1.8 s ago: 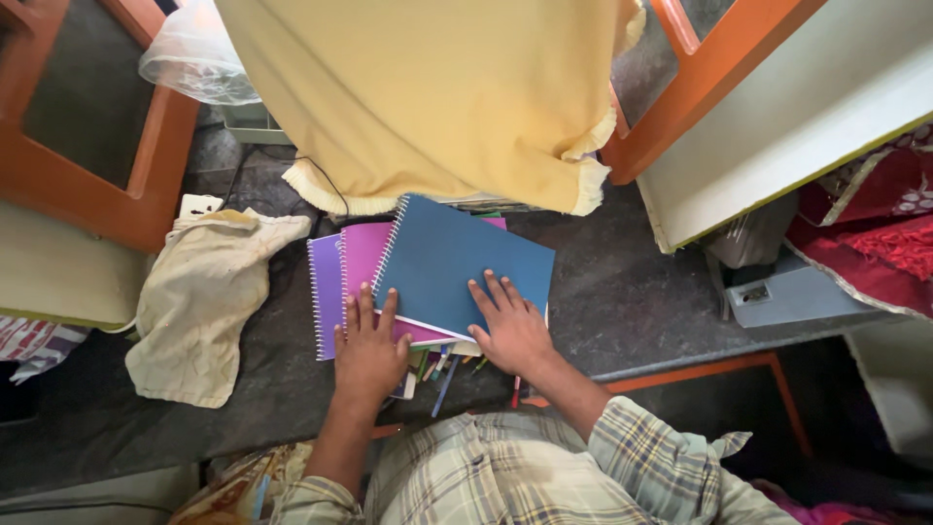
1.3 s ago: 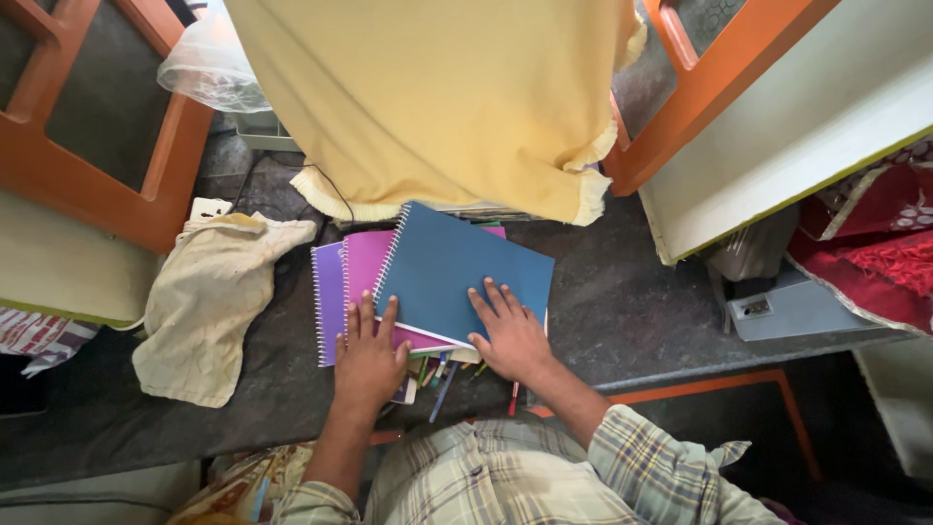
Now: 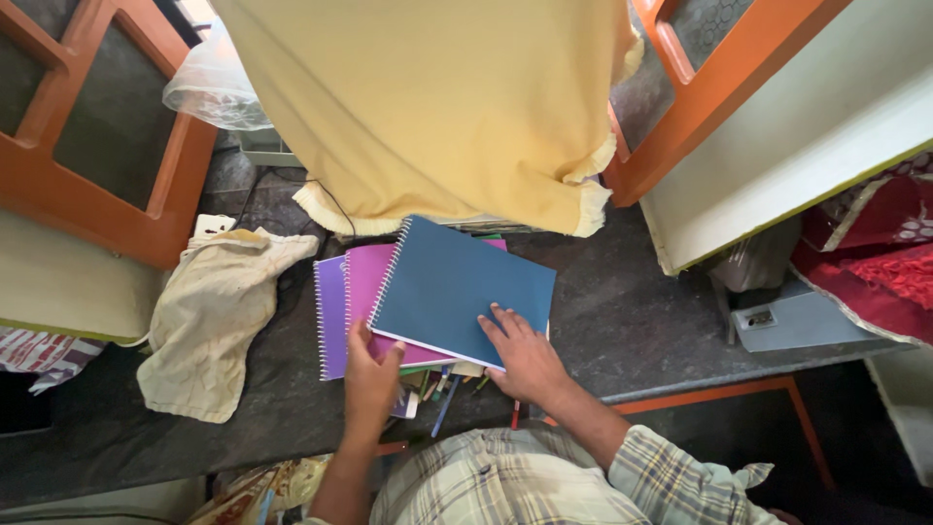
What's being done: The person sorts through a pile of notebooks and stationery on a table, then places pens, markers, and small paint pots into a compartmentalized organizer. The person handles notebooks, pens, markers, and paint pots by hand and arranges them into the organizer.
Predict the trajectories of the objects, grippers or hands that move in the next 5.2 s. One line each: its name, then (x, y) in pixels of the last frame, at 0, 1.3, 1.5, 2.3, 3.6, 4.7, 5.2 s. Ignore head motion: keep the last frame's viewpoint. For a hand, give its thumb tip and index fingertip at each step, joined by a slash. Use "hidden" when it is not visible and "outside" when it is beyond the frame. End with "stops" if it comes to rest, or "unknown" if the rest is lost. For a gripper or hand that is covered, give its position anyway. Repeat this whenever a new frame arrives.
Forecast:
blue spiral notebook: (462, 292) (453, 293) (463, 303) (601, 323) (707, 356) stops
pink spiral notebook: (367, 281) (367, 281) (367, 281) (367, 281) (449, 294) (471, 287) (635, 293)
left hand: (400, 343)/(361, 318) (410, 319)/(414, 316) (413, 327)/(420, 327) (558, 355)/(556, 321) (370, 357)/(335, 346) (378, 316)/(373, 288) (498, 322)/(502, 310)
right hand: (490, 374)/(483, 316) (547, 295)/(568, 258) (558, 299)/(551, 292) (676, 368)/(669, 350) (508, 351)/(511, 312) (541, 330)/(528, 316) (647, 362)/(641, 354)

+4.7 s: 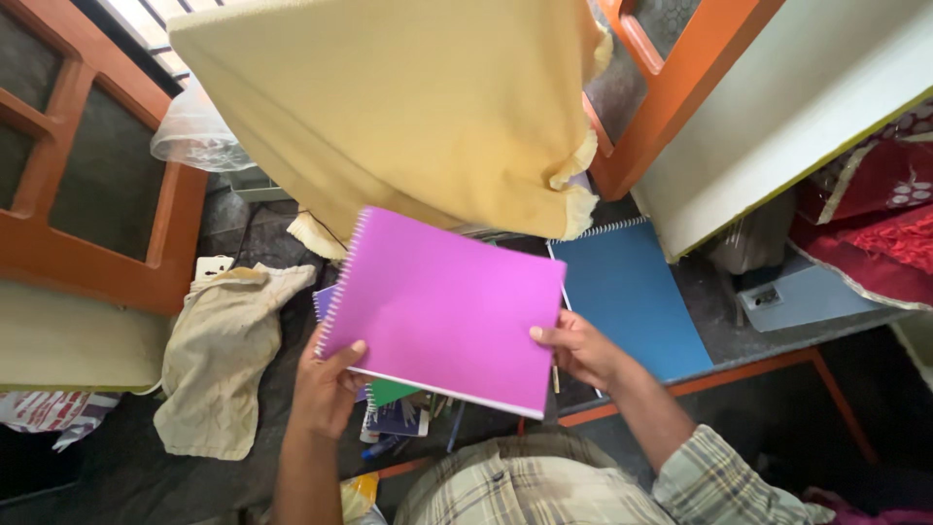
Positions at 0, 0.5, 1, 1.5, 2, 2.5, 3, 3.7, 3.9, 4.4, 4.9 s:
pink spiral notebook: (443, 311) (614, 286) (631, 301) (696, 340) stops
green spiral notebook: (391, 392) (391, 392) (391, 392) (433, 317) (431, 316) (471, 311) (643, 292) (645, 301) stops
purple spiral notebook: (324, 302) (324, 302) (324, 302) (324, 302) (324, 302) (324, 302) (324, 302) (324, 302) (324, 302) (409, 316) (420, 315)
left hand: (363, 342)/(357, 313) (486, 331)/(491, 317) (497, 339)/(498, 327) (371, 373)/(349, 361) (392, 366)/(370, 338) (383, 351)/(375, 321) (519, 334)/(517, 316) (498, 368)/(488, 349) (415, 370)/(398, 355) (374, 365)/(326, 357) (376, 367)/(357, 347)
right hand: (532, 332)/(519, 318) (646, 348)/(640, 340) (658, 368)/(651, 384) (518, 355)/(515, 322) (482, 348)/(481, 309) (564, 310)/(551, 305) (674, 365)/(671, 351) (597, 375)/(586, 378) (540, 331)/(532, 304) (502, 323)/(503, 294) (498, 314)/(493, 285)

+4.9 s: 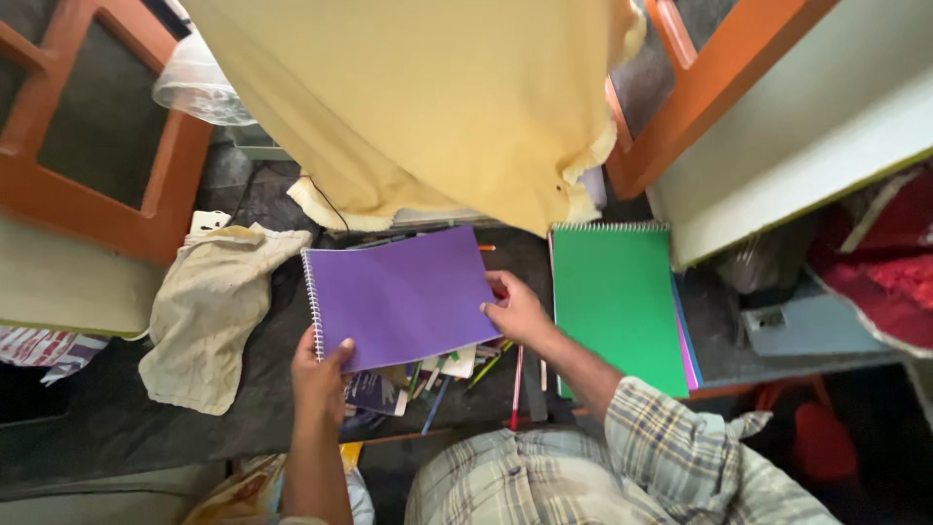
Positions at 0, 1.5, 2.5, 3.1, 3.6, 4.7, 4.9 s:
purple spiral notebook: (399, 298) (634, 320) (629, 307) stops
small white notepad: (456, 362) (456, 362) (456, 362) (456, 362) (456, 362) (381, 326) (373, 323)
pink pencil with red end: (516, 385) (516, 385) (516, 385) (518, 343) (487, 307) (495, 299) (495, 299)
cream pencil: (544, 373) (544, 373) (547, 355) (527, 337) (494, 302) (501, 297) (502, 297)
left hand: (351, 343)/(335, 321) (588, 385)/(574, 332) (549, 392)/(556, 369) (500, 393)/(506, 359) (452, 360)/(458, 341) (371, 386)/(362, 356) (363, 381)/(356, 348)
right hand: (483, 306)/(483, 276) (682, 360)/(689, 325) (648, 374)/(651, 338) (530, 410)/(521, 359) (494, 358)/(489, 317) (417, 319)/(430, 298) (408, 310)/(424, 284)

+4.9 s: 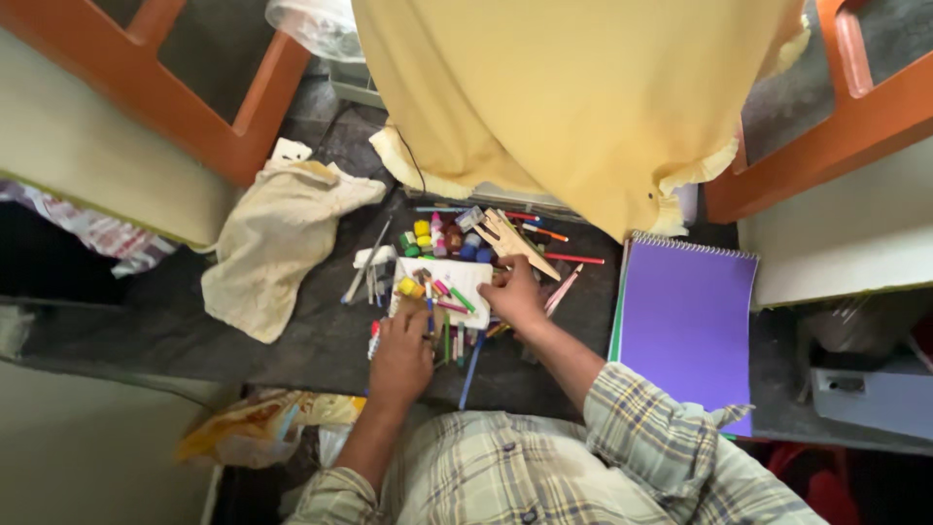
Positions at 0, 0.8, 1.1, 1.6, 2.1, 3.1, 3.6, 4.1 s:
small white notepad: (446, 290) (549, 266) (653, 295) (684, 312) (700, 318) stops
small brown pad: (438, 323) (438, 323) (438, 323) (446, 311) (432, 293) (411, 281) (570, 346) (706, 323)
left hand: (425, 345)/(426, 311) (431, 318)/(431, 295) (434, 314)/(416, 285) (432, 308)/(420, 298) (426, 297)/(409, 291) (399, 279)/(390, 268) (554, 322)/(555, 298) (512, 338)/(511, 324)
right hand: (479, 286)/(499, 264) (600, 291)/(602, 274) (687, 337)/(696, 325) (673, 341)/(690, 315) (553, 346)/(550, 320) (551, 343)/(547, 317) (602, 341)/(591, 331) (710, 332)/(720, 316)

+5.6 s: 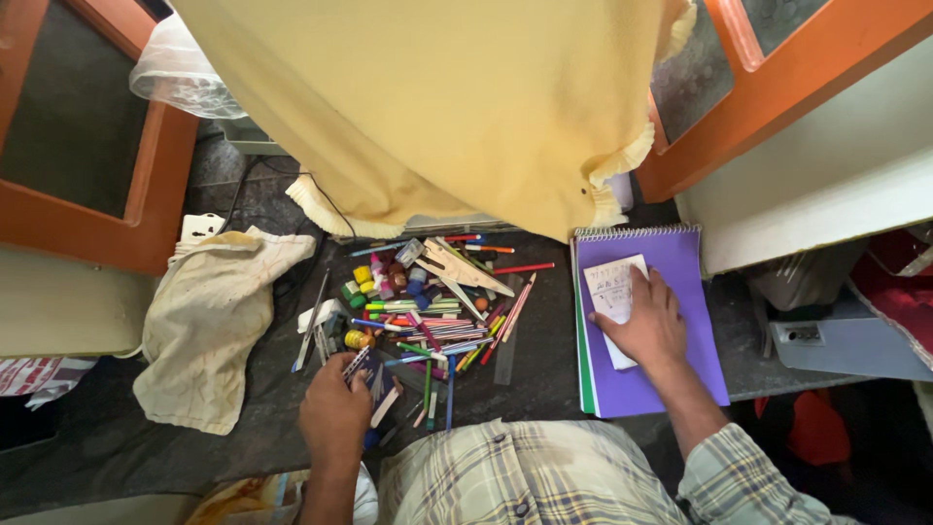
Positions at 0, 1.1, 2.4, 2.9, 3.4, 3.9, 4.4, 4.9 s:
small white notepad: (615, 299) (599, 278) (639, 285) stops
small brown pad: hidden (597, 327) (652, 339) stops
small navy spiral notepad: (375, 382) (376, 380) (390, 360) (463, 353) (469, 361) (455, 352) (440, 333) (581, 288)
left hand: (362, 370)/(352, 356) (365, 367)/(355, 354) (371, 348)/(371, 333) (434, 353)/(440, 333) (444, 358)/(442, 340) (442, 371)/(440, 350) (438, 347)/(394, 309) (536, 328)/(535, 302)
right hand: (596, 320)/(639, 266) (616, 301)/(653, 268) (568, 334)/(574, 310) (505, 346)/(501, 341) (496, 339)/(486, 322) (488, 381)/(470, 327) (475, 358)/(473, 320) (610, 310)/(609, 293)

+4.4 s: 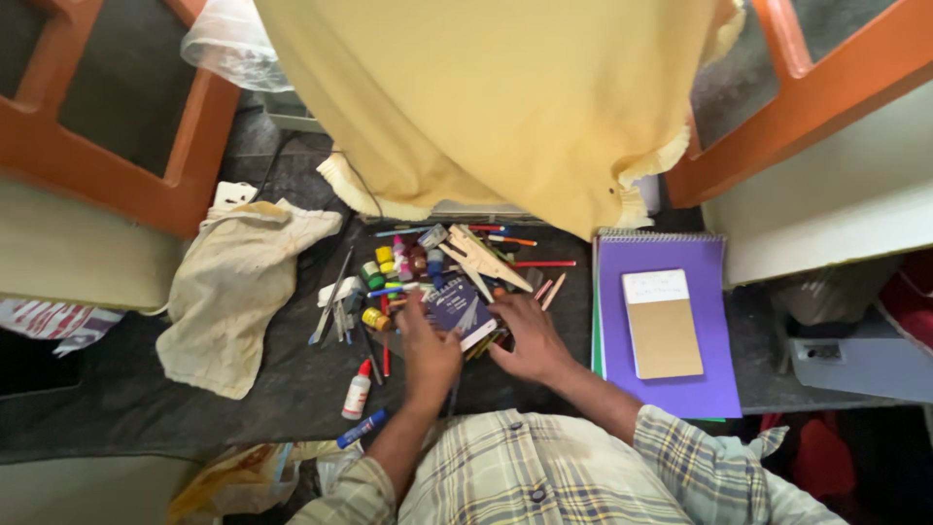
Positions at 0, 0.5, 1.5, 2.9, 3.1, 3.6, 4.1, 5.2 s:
small navy spiral notepad: (461, 314) (597, 284) (654, 291) (642, 290) stops
white glue bottle with red cap: (357, 392) (357, 392) (357, 392) (407, 342) (390, 353) (390, 353) (388, 338) (372, 341)
blue glue stick: (362, 429) (362, 429) (362, 429) (427, 382) (426, 379) (422, 372) (420, 364) (414, 367)
left hand: (455, 332)/(415, 290) (555, 318)/(555, 293) (518, 338)/(518, 318) (415, 363)/(384, 334) (409, 416)/(381, 392) (427, 393)/(416, 386) (407, 373)/(401, 346) (362, 338)/(354, 307)
right hand: (491, 344)/(492, 306) (626, 309)/(626, 293) (679, 286)/(672, 261) (503, 367)/(507, 356) (496, 374)/(503, 367) (491, 381)/(492, 371) (506, 363)/(503, 350) (504, 333)/(500, 316)

